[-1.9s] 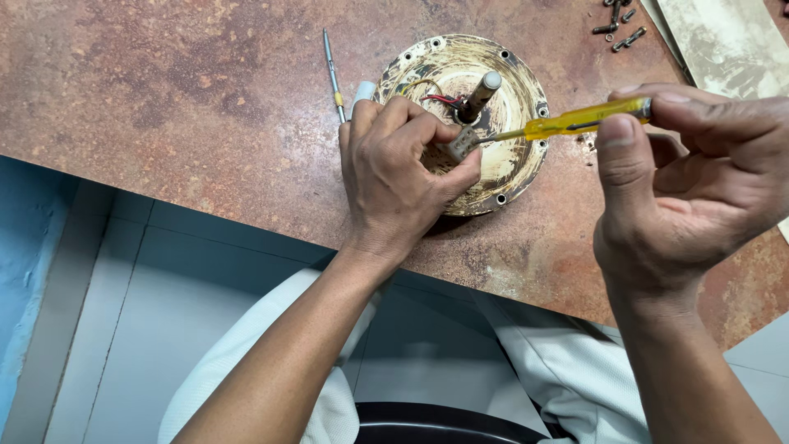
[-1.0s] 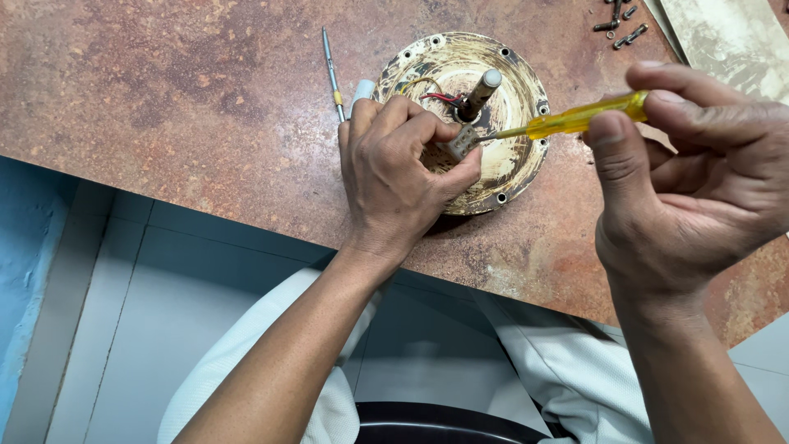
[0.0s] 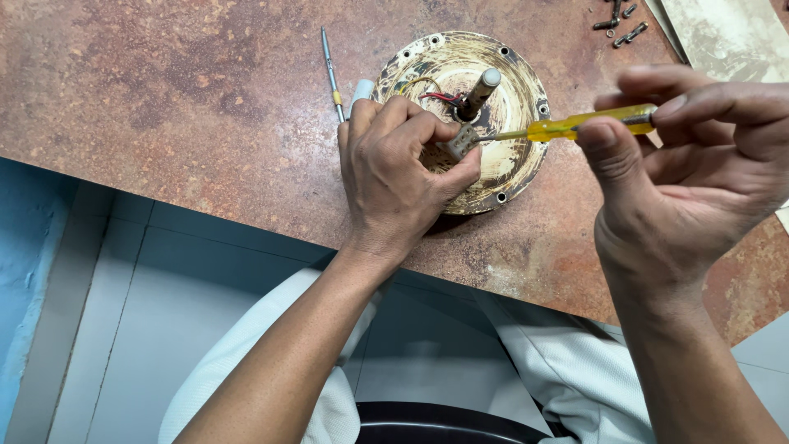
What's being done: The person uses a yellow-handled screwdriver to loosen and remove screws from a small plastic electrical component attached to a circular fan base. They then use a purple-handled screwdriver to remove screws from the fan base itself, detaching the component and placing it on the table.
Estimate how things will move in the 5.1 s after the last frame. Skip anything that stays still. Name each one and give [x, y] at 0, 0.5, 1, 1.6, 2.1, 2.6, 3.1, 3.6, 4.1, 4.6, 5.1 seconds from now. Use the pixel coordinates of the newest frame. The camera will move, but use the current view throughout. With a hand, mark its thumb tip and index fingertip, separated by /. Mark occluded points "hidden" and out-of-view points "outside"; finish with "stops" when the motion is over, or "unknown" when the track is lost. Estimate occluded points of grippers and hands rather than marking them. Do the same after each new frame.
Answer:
yellow-handled screwdriver: [566, 128] [560, 121] [560, 128] [566, 121] [564, 123] [569, 126] [567, 123] [575, 215] [557, 225] [539, 239] [538, 235]
small plastic terminal block: [462, 142] [462, 140] [462, 141] [463, 142] [463, 141] [464, 141] [464, 143] [466, 134] [473, 136] [476, 137] [479, 139]
left hand: [478, 152]/[449, 142] [479, 151]/[449, 141] [478, 151]/[449, 143] [477, 150]/[450, 142] [479, 151]/[450, 141] [478, 153]/[451, 142] [479, 152]/[452, 141] [482, 148]/[458, 126] [486, 153]/[470, 121] [507, 168]/[506, 145] [482, 140]/[479, 108]
right hand: [590, 124]/[666, 112] [588, 127]/[664, 109] [602, 125]/[662, 111] [607, 123]/[668, 117] [609, 122]/[673, 112] [623, 126]/[677, 130] [623, 113]/[669, 111] [525, 148]/[513, 138] [500, 156]/[493, 148] [502, 164]/[485, 163] [497, 156]/[486, 147]

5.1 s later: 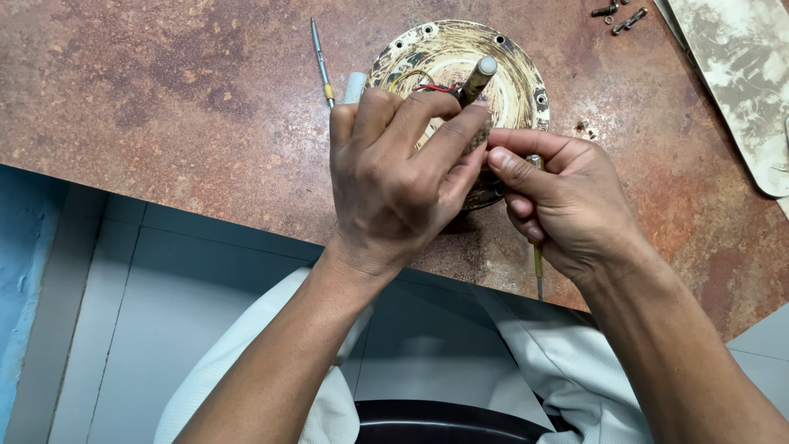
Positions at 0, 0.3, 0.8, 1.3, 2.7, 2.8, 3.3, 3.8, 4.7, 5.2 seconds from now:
yellow-handled screwdriver: [538, 234] [537, 233] [538, 234] [627, 201] hidden hidden hidden hidden [584, 164] [587, 162]
small plastic terminal block: [478, 136] [481, 134] [481, 129] [480, 125] [477, 135] [483, 135] [498, 139] [499, 138] stops
left hand: [481, 137]/[478, 104] [475, 144]/[486, 100] [494, 153]/[521, 119] [478, 133]/[484, 93] [483, 152]/[483, 111] [485, 157]/[487, 110] [504, 159]/[494, 112] [509, 172]/[485, 119] [516, 172]/[481, 135] [512, 170]/[486, 118]
right hand: [496, 154]/[485, 144] [496, 153]/[484, 140] [503, 146]/[489, 146] [608, 110]/[586, 104] [567, 213]/[579, 212] [590, 183]/[599, 178] [599, 151]/[609, 143] [535, 168]/[539, 141] [526, 154]/[528, 149] [520, 155]/[526, 124]

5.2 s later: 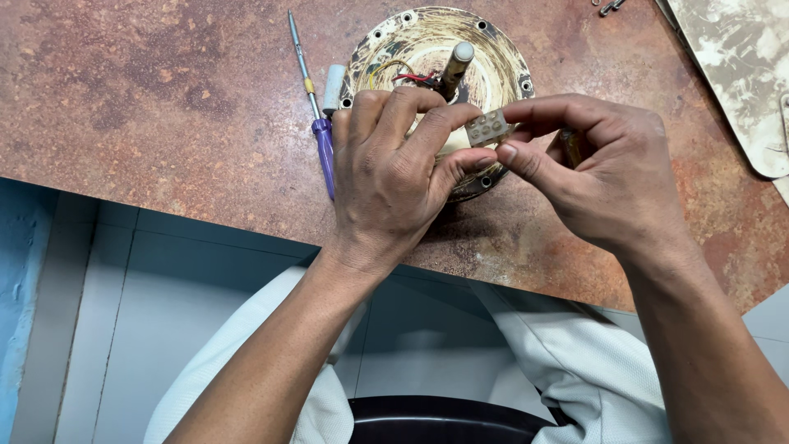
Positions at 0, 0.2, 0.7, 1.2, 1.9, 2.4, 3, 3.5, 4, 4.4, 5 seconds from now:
yellow-handled screwdriver: [572, 148] [572, 147] [563, 219] [557, 157] [555, 158] [552, 157] [573, 161] [629, 154] [608, 132] [642, 100] [610, 126]
small plastic terminal block: [488, 127] [485, 132] [486, 122] [486, 128] [483, 135] [479, 132] [482, 153] [465, 135] [458, 132] stops
left hand: [496, 160]/[468, 108] [489, 161]/[471, 112] [491, 151]/[470, 111] [478, 144]/[486, 108] [460, 145]/[475, 113] [481, 140]/[481, 110] [477, 182]/[478, 122] [472, 161]/[468, 118] [462, 157]/[455, 124] [457, 159]/[455, 128] [462, 156]/[451, 128]
right hand: [504, 144]/[509, 113] [502, 156]/[505, 105] [502, 143]/[485, 135] [480, 157]/[508, 84] [488, 156]/[492, 116] [484, 151]/[483, 114] [483, 174]/[522, 85] [678, 69]/[616, 81] [650, 85]/[636, 59] [695, 105]/[664, 96] [641, 99]/[678, 94]

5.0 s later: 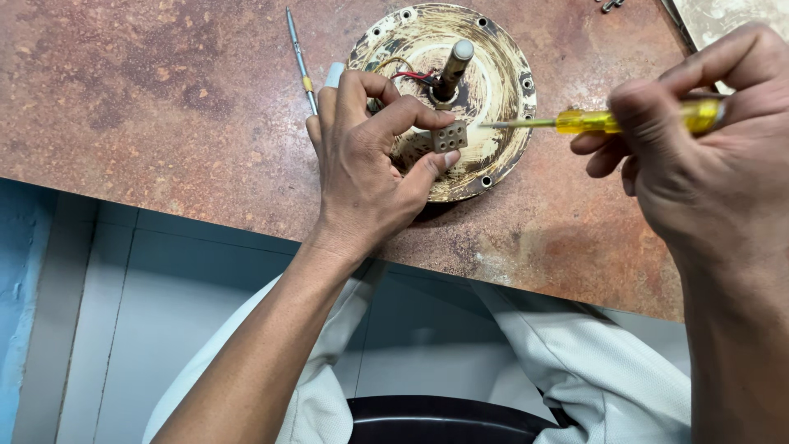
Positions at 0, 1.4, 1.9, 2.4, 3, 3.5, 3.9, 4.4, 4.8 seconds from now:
yellow-handled screwdriver: [598, 121] [549, 165] [549, 161] [483, 145] [485, 142] [492, 143] [499, 146] [492, 137] [486, 141]
left hand: [454, 156]/[443, 128] [460, 162]/[448, 121] [461, 163]/[451, 122] [442, 149]/[451, 124] [437, 140]/[450, 124] [446, 154]/[456, 126] [454, 157]/[460, 127] [459, 154]/[464, 126] [462, 155]/[460, 127]
right hand: [626, 93]/[666, 87] [517, 151]/[526, 138] [517, 150]/[528, 129] [496, 155]/[524, 161] [516, 151]/[524, 157] [541, 159]/[540, 144] [520, 159]/[536, 153] [525, 134]/[561, 152] [514, 140]/[563, 159]

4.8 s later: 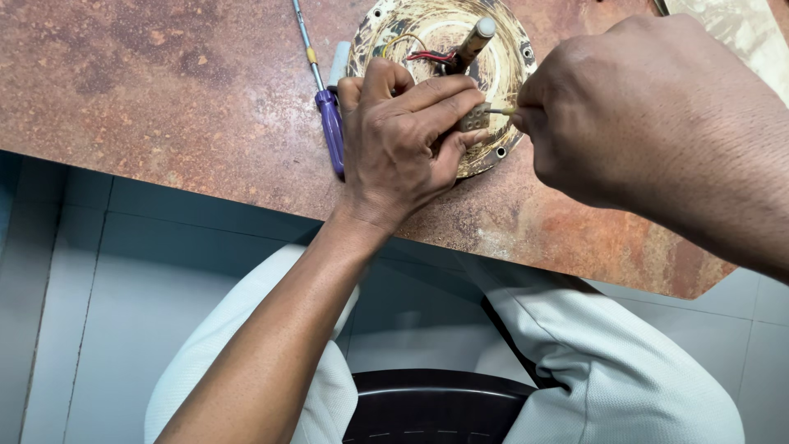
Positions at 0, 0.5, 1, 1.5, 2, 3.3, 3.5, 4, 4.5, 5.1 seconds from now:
yellow-handled screwdriver: [509, 112] [508, 114] [512, 107] [507, 111] [502, 111] [631, 134] [639, 161] [624, 176] [652, 151] [622, 152]
small plastic terminal block: [475, 117] [474, 114] [475, 115] [471, 115] [470, 113] [545, 188] [549, 181] [524, 172] stops
round cream fan base with shaft and wires: [443, 83] [443, 83] [443, 83] [443, 83] [443, 83] [443, 83] [436, 71] [422, 58] [421, 72] [421, 72]
left hand: [478, 126]/[481, 97] [472, 128]/[477, 96] [473, 126]/[480, 94] [466, 122]/[476, 95] [468, 126]/[473, 94] [543, 204]/[543, 173] [547, 192]/[544, 166] [527, 188]/[523, 162] stops
right hand: [539, 112]/[584, 133] [539, 131]/[553, 133] [536, 108]/[568, 133] [535, 114]/[556, 137] [556, 129]/[556, 102] [652, 129]/[640, 133] [640, 163]/[643, 156] [606, 175]/[618, 159] [635, 142]/[643, 140] [597, 134]/[614, 138]

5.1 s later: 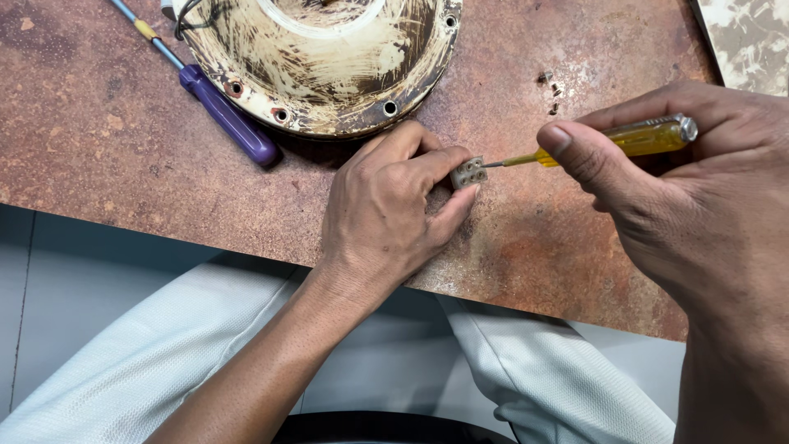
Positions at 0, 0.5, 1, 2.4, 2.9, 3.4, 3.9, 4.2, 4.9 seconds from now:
yellow-handled screwdriver: [589, 147] [574, 152] [567, 161] [562, 187] [569, 190] [558, 203] [550, 196] [537, 180] [537, 183]
right hand: [554, 122]/[581, 126] [540, 133]/[566, 130] [529, 159]/[555, 145] [517, 184]/[543, 170] [533, 181]/[550, 167] [537, 212]/[553, 199] [534, 189]/[553, 196] [546, 187]/[551, 194] [547, 190]/[552, 190]

